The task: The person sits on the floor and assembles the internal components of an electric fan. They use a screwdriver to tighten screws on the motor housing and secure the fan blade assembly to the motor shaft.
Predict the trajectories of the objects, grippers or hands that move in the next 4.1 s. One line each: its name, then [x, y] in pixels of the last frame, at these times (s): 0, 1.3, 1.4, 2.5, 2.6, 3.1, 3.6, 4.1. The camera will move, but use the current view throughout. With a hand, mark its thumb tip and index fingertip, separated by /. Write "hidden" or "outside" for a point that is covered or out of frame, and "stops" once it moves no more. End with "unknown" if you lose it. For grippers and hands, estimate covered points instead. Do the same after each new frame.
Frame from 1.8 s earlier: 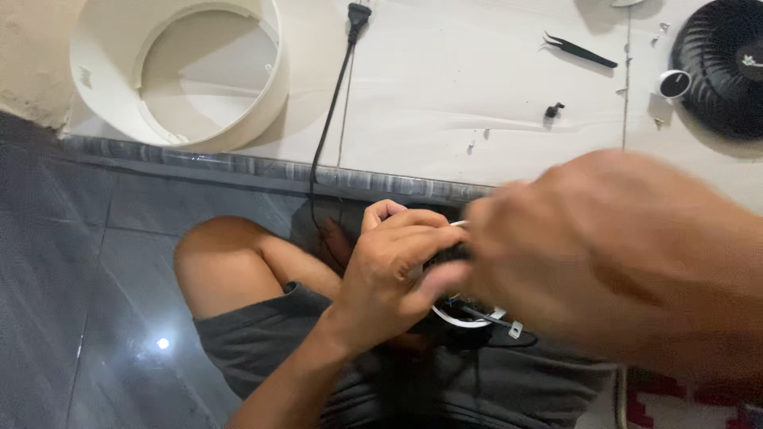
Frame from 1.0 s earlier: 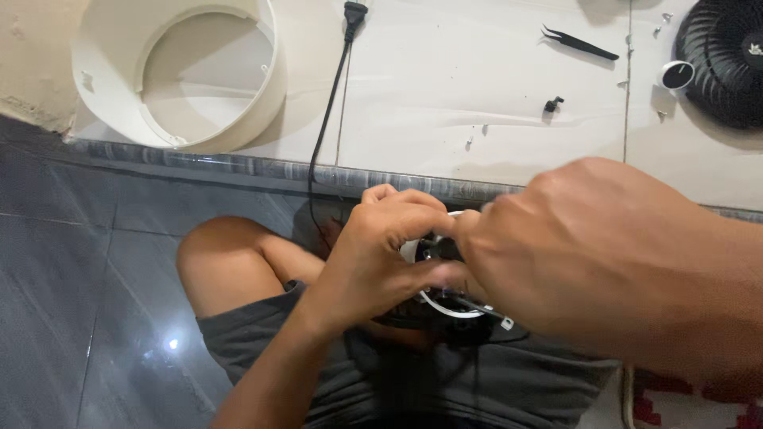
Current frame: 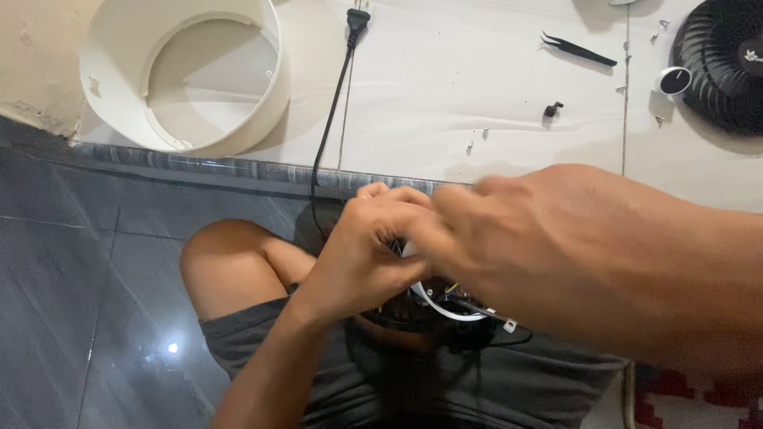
black-handled screwdriver: hidden hidden hidden [629, 221] [635, 223] [611, 245] [481, 297] [477, 300]
left hand: [446, 261]/[445, 243] [431, 256]/[430, 244] [433, 253]/[433, 240] [452, 175]/[445, 169] [475, 143]/[466, 139] [481, 137]/[475, 121] [438, 235]/[443, 209] [443, 273]/[467, 239]
right hand: [506, 285]/[464, 229] [511, 271]/[470, 239] [514, 272]/[470, 238] [646, 238]/[644, 202] [649, 243]/[651, 209] [619, 266]/[627, 236] [514, 335]/[513, 294] [510, 337]/[515, 308]

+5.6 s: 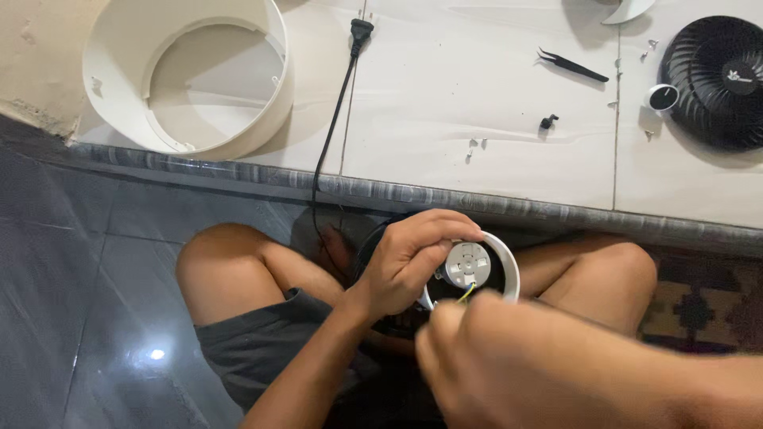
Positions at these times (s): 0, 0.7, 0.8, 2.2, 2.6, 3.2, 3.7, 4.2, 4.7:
black-handled screwdriver: hidden hidden hidden hidden hidden hidden [576, 263] [595, 254] [587, 253]
left hand: [444, 246]/[476, 233] [444, 241]/[474, 232] [444, 242]/[474, 232] [454, 333]/[431, 321] [456, 325]/[436, 323] [455, 331]/[434, 326] [443, 309]/[443, 307] [423, 295]/[428, 290] [421, 308]/[424, 300]
right hand: [536, 339]/[552, 328] [512, 341]/[550, 316] [506, 346]/[544, 320] [490, 348]/[508, 304] [515, 341]/[535, 303] [509, 339]/[506, 313] [593, 284]/[605, 254] [599, 270]/[625, 243] [592, 268]/[614, 242]

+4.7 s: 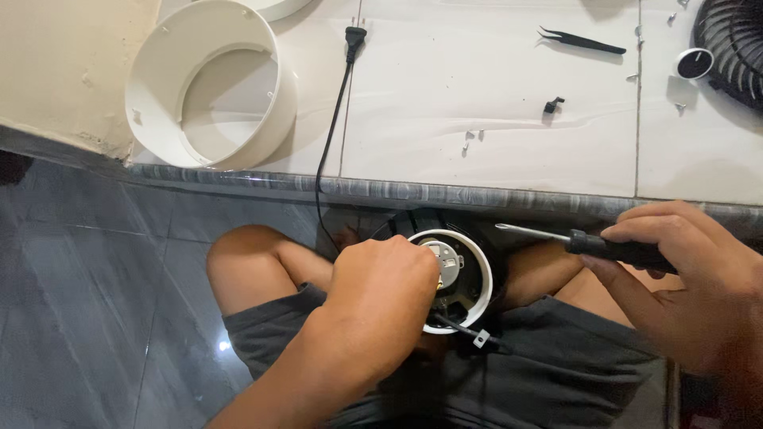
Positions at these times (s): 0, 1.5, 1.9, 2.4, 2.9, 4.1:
black-handled screwdriver: [584, 244] [583, 231] [560, 236] [555, 236] [537, 211] [538, 233]
round black plate with silver motor: [447, 273] [454, 261] [460, 264] [447, 261] [426, 273] [445, 269]
left hand: [405, 303]/[407, 296] [450, 275]/[434, 246] [436, 264]/[433, 250] [444, 288]/[437, 230] [423, 303]/[397, 240] [420, 277]/[411, 229]
right hand: [590, 261]/[615, 231] [586, 249]/[587, 239] [560, 256]/[565, 241] [561, 260]/[553, 238] [498, 249]/[522, 252] [490, 258]/[505, 260]

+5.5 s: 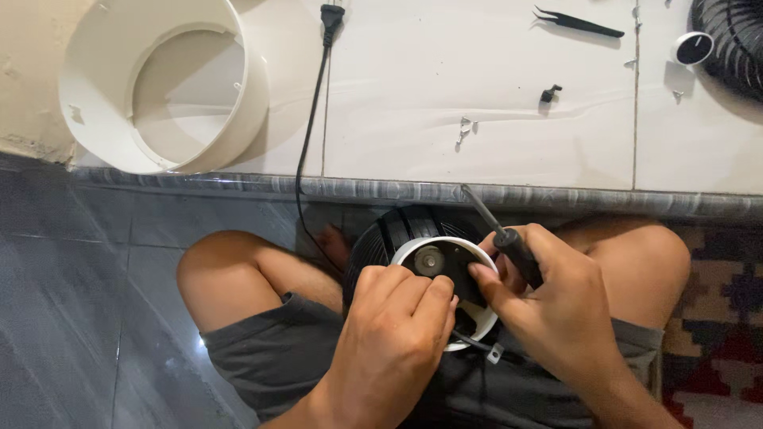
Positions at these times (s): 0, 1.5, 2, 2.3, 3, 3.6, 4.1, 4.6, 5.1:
black-handled screwdriver: [507, 238] [504, 231] [544, 221] [551, 134] [504, 105] [495, 123] [489, 120] [489, 130] [505, 141]
small silver screw: [464, 131] [464, 131] [464, 131] [464, 131] [464, 131] hidden hidden hidden [461, 174]
left hand: [460, 305]/[452, 288] [442, 311]/[443, 258] [441, 317]/[445, 255] [444, 319]/[441, 259] [405, 215]/[402, 191] [407, 217]/[404, 197] [413, 213]/[410, 192] [415, 210]/[414, 191] [447, 195]/[447, 165]
right hand: [478, 269]/[492, 254] [479, 267]/[489, 254] [516, 239]/[504, 240] [535, 149]/[532, 148] [487, 118]/[502, 109] [486, 134]/[490, 119] [485, 130]/[491, 120] [485, 140]/[490, 133] [474, 179]/[480, 168]

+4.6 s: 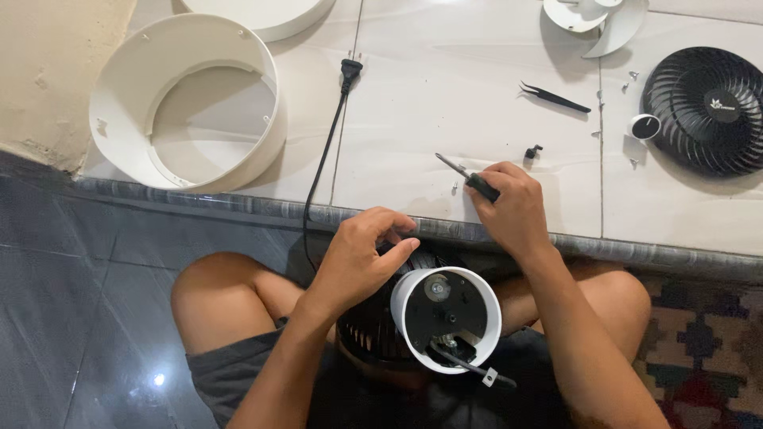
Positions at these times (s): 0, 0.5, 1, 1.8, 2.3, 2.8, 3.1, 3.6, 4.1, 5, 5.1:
black-handled screwdriver: [475, 180] [495, 190] [532, 308] [533, 352] [541, 352] [503, 364] [497, 358] [505, 353] [500, 349] [564, 340] [557, 333]
small silver screw: hidden [462, 214] [444, 284] [456, 326] [450, 327] [425, 343] [423, 336] [425, 329] [427, 334] hidden hidden
left hand: [415, 243]/[413, 227] [449, 231]/[452, 205] [448, 292]/[443, 275] [453, 339]/[449, 322] [448, 364]/[443, 300] [423, 368]/[419, 289] [418, 361]/[414, 318] [418, 359]/[418, 319] [417, 361]/[419, 318] [435, 347]/[426, 342] [435, 355]/[432, 348]
right hand: [471, 188]/[475, 182] [469, 219]/[473, 211] [519, 326]/[519, 281] [531, 385]/[527, 331] [541, 377]/[537, 329] [516, 391]/[503, 348] [511, 387]/[497, 344] [516, 384]/[501, 335] [511, 377]/[496, 328] [562, 360]/[557, 333] [553, 358]/[551, 336]

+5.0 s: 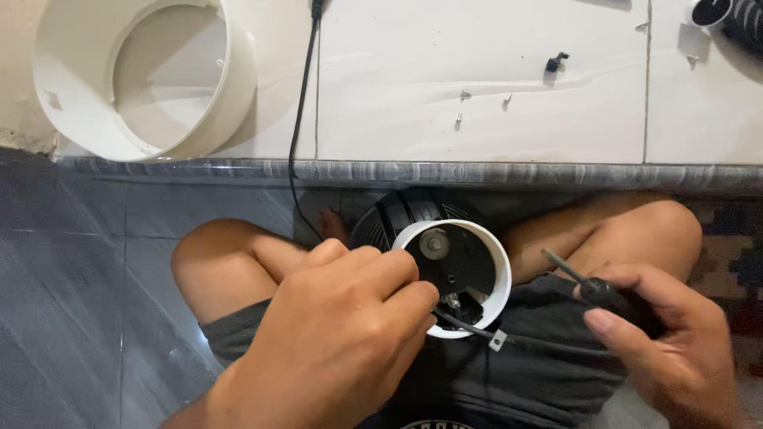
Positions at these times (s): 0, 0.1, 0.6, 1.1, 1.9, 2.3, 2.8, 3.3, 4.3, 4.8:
black-handled screwdriver: [596, 291] [588, 282] [580, 276] [573, 286] [500, 292] [493, 262] [462, 304] [449, 318] [488, 311] [533, 337]
fan body with white housing and black grille: [446, 274] [446, 274] [446, 274] [446, 274] [446, 274] [446, 274] [457, 271] [463, 271] stops
small silver screw: hidden hidden hidden hidden [457, 289] [456, 284] hidden hidden hidden [431, 302]
left hand: [429, 324]/[417, 320] [431, 332]/[426, 326] [434, 330]/[431, 337] [437, 327]/[431, 336] [456, 297]/[442, 283] [446, 299]/[436, 284] [406, 320]/[429, 279] [419, 324]/[433, 279] [429, 321]/[429, 290] [428, 325]/[425, 289]
right hand: [592, 314]/[588, 283] [582, 311]/[581, 286] [574, 299]/[573, 283] [566, 311]/[567, 288] [483, 310]/[475, 281] [479, 292]/[473, 279] [471, 324]/[457, 304] [460, 335]/[448, 309] [500, 344]/[495, 297] [576, 374]/[543, 321]

